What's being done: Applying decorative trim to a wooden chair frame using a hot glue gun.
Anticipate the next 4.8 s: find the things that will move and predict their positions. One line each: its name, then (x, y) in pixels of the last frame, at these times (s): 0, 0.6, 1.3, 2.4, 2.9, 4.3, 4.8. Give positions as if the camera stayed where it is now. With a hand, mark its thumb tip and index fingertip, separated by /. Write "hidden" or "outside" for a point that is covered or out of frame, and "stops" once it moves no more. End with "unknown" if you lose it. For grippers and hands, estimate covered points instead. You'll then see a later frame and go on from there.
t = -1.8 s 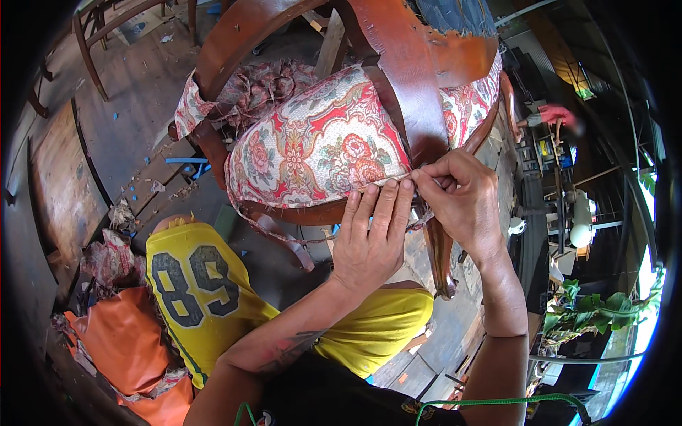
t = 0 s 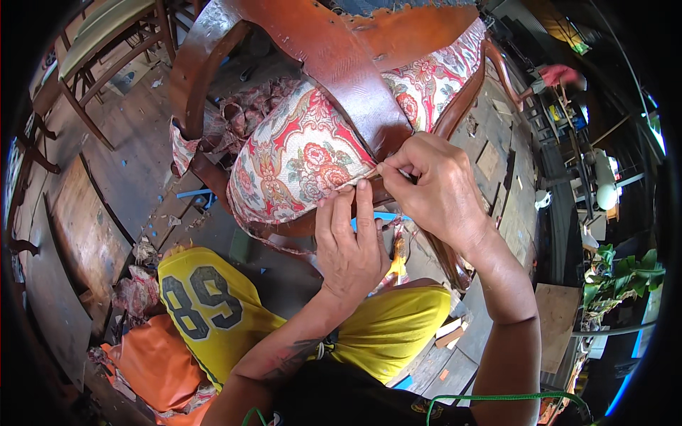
floral fabric trim strip: (373, 174) (377, 171) (412, 159) (420, 153) (431, 148) (420, 155) (413, 158)
left hand: (374, 220)/(362, 183) (391, 221)/(375, 183) (418, 212)/(389, 172) (423, 205)/(394, 169) unknown
right hand: (393, 168)/(403, 168) (392, 173)/(398, 168) (437, 148)/(443, 152) (441, 145)/(447, 147) (440, 146)/(445, 149) (446, 144)/(449, 145) (433, 149)/(436, 151)

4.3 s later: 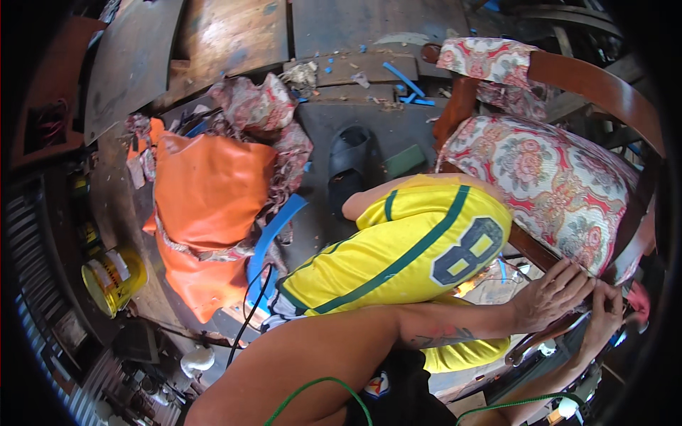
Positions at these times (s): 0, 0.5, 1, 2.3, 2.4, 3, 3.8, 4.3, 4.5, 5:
left hand: (570, 308)/(588, 279) (568, 307)/(588, 280) (567, 306)/(588, 278) (557, 292)/(579, 274) (556, 288)/(579, 272) (553, 288)/(578, 274) (554, 289)/(579, 273) (555, 286)/(576, 270) (555, 285)/(577, 271) (555, 287)/(581, 274)

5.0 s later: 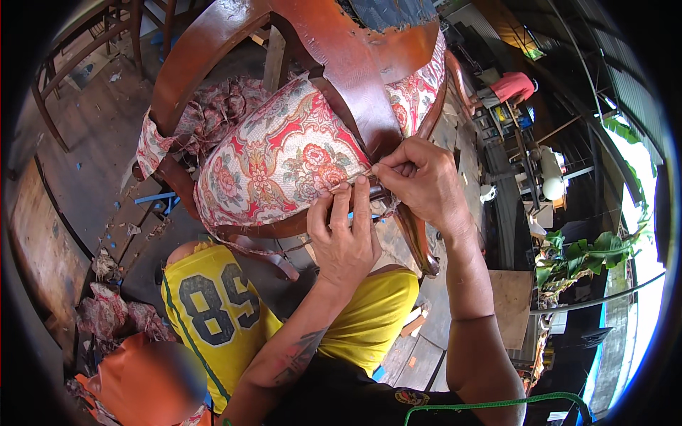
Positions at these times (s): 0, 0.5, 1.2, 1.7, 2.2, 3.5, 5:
left hand: (362, 212)/(362, 181) (367, 214)/(361, 182) (370, 211)/(365, 180) (373, 213)/(372, 179) (374, 212)/(375, 177) (371, 213)/(375, 177) (348, 217)/(342, 187)

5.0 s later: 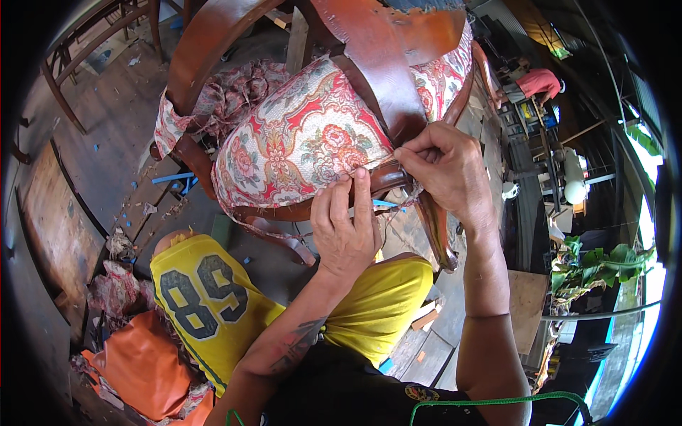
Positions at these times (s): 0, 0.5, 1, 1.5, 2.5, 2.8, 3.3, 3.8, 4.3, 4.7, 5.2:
floral fabric trim strip: (384, 161) (381, 158) (377, 157) (364, 163) (346, 165) (345, 164) (339, 167) (376, 160) (382, 157) (383, 158) (407, 163)
left hand: (367, 203)/(362, 171) (364, 201)/(361, 168) (366, 195)/(367, 164) (329, 195)/(319, 167) (310, 169)/(296, 156) (307, 170)/(295, 162) (290, 185)/(277, 179) (364, 208)/(366, 172) (372, 210)/(384, 165) (370, 205)/(382, 165) (368, 203)/(386, 161)
right hand: (406, 154)/(413, 152) (406, 151)/(411, 147) (400, 152)/(404, 148) (401, 148)/(401, 142) (407, 152)/(401, 145) (407, 150)/(400, 142) (421, 158)/(413, 154) (406, 151)/(407, 149) (404, 156)/(411, 152) (404, 157)/(411, 153) (426, 150)/(426, 144)

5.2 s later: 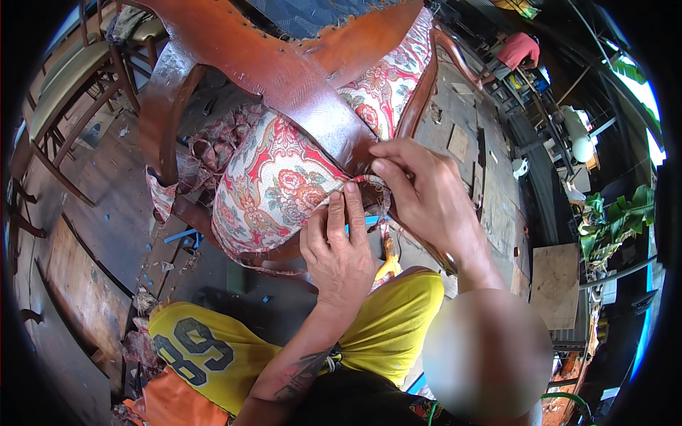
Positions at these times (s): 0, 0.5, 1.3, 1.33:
floral fabric trim strip: (375, 182) (375, 207) (427, 239) (428, 237)
right hand: (383, 167)/(383, 160) (347, 272)/(340, 250) (492, 286)/(482, 284) (491, 287)/(482, 284)

